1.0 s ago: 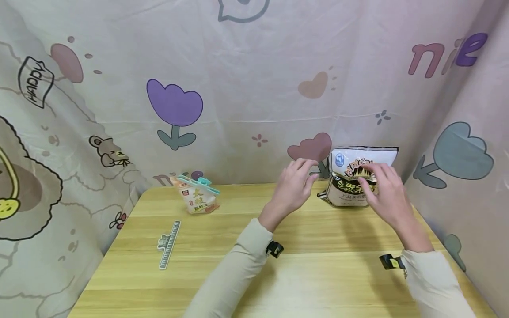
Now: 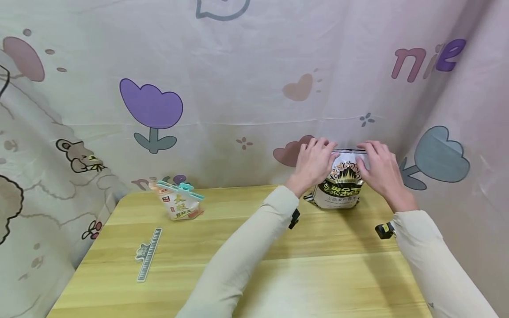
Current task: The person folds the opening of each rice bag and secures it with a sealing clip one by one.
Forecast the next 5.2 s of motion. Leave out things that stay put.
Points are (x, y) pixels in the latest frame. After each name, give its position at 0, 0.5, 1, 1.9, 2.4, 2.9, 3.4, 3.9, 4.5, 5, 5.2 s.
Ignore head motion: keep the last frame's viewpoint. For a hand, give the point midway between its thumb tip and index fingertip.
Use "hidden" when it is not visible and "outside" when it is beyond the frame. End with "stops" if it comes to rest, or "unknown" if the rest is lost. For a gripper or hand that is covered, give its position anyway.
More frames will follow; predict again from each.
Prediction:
large white rice bag with black and gold label: (340, 180) (340, 181) (340, 184) (313, 201) (289, 212) (262, 222) (241, 228) (241, 226) (242, 223) (238, 227) (238, 227)
left hand: (336, 149) (335, 153) (331, 160) (296, 177) (272, 188) (243, 198) (221, 201) (215, 197) (214, 207) stops
right hand: (357, 152) (353, 151) (352, 158) (322, 176) (295, 186) (266, 196) (243, 202) (245, 199) (245, 196) (221, 202) (225, 202)

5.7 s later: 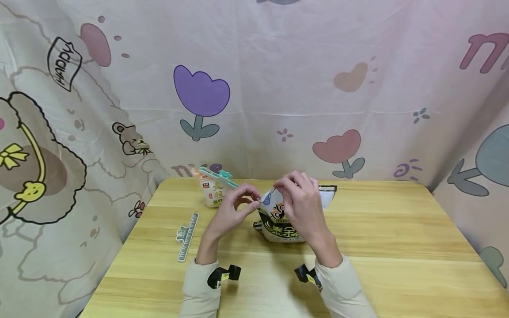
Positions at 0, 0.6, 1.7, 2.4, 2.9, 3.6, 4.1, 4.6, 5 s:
left hand: (255, 201) (261, 196) (267, 193) (256, 201) (252, 206) (265, 195) (257, 201) (254, 204) (252, 205)

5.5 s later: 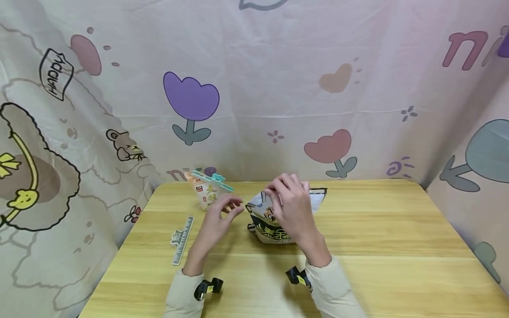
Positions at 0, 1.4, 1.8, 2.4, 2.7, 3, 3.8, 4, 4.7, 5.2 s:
grey-white sealing clip: (181, 240) (182, 240) (182, 240) (181, 240) (177, 240) (176, 238) (180, 228) (183, 226) (202, 209) (218, 198)
left hand: (237, 207) (173, 226) (169, 233) (169, 234) (168, 233) (169, 229) (171, 222) (175, 221) (190, 203) (205, 194)

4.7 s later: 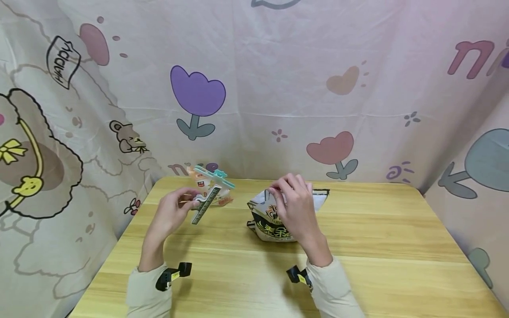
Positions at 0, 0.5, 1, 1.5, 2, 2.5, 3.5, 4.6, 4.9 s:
grey-white sealing clip: (205, 204) (222, 195) (235, 192) (241, 191) (247, 191) (258, 194) (260, 195) (262, 194) (265, 192)
left hand: (192, 198) (208, 190) (221, 187) (227, 186) (233, 187) (244, 189) (250, 190) (252, 191) (256, 189)
right hand: (264, 190) (264, 190) (264, 191) (264, 191) (264, 191) (265, 190) (283, 191) (283, 191) (290, 190)

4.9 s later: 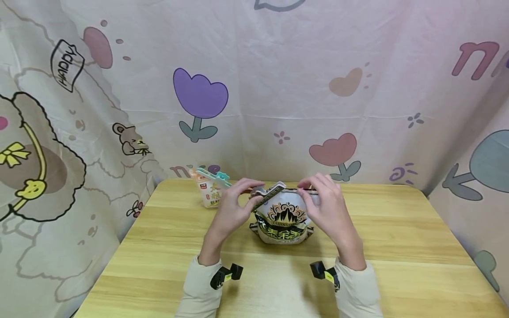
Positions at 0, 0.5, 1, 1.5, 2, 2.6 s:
large white rice bag with black and gold label: (284, 218) (288, 218) (286, 214) (285, 206) (283, 196) (280, 183)
left hand: (259, 192) (284, 189) (283, 185) (280, 170) (276, 158) (272, 149)
right hand: (294, 192) (301, 193) (301, 186) (297, 171) (292, 159) (289, 148)

